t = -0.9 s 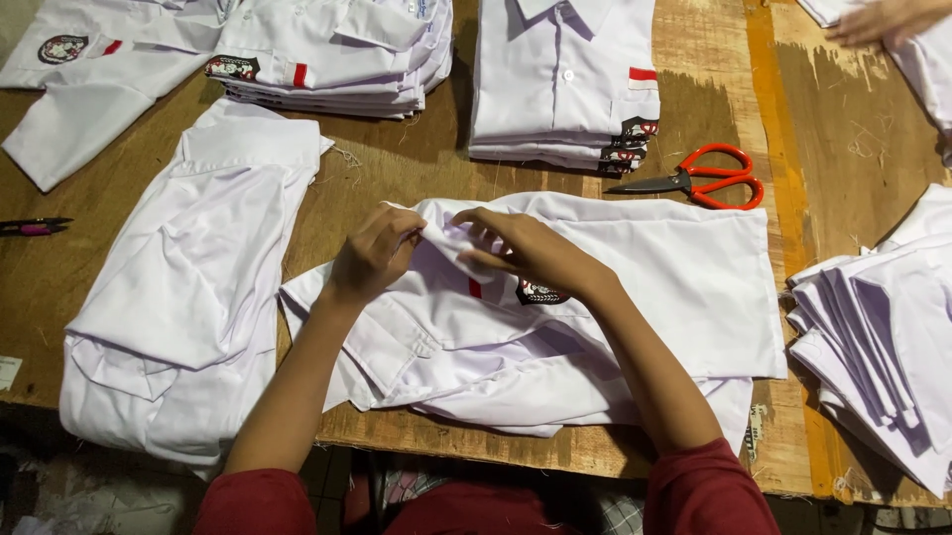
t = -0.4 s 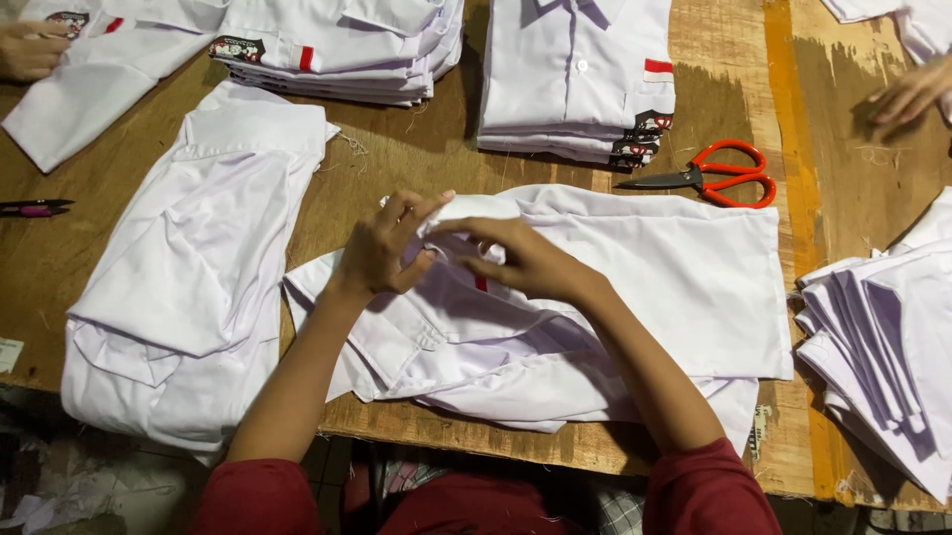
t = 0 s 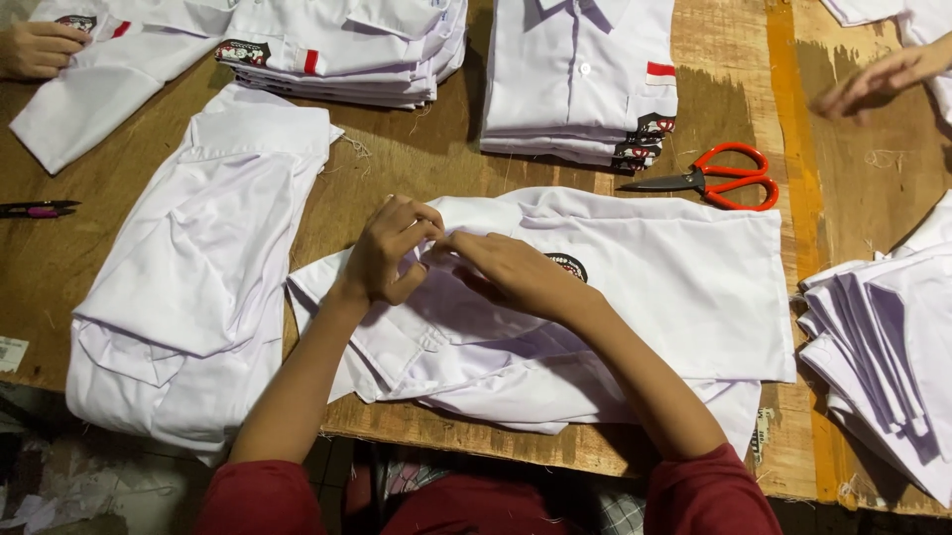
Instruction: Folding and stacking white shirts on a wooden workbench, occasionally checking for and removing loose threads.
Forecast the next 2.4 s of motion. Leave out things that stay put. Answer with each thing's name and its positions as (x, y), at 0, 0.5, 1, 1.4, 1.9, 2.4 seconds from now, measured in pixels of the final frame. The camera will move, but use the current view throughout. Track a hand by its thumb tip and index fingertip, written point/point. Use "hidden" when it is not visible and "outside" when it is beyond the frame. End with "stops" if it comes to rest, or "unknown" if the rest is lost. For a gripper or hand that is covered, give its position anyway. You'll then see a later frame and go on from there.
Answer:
left hand: (425, 262)/(432, 248) (439, 255)/(435, 247) (409, 211)/(416, 193) (411, 241)/(439, 198) (424, 222)/(450, 214) (405, 199)/(429, 200)
right hand: (452, 279)/(441, 256) (488, 269)/(488, 255) (470, 288)/(464, 290) (482, 283)/(481, 274) (475, 235)/(475, 232) (481, 218)/(472, 214)

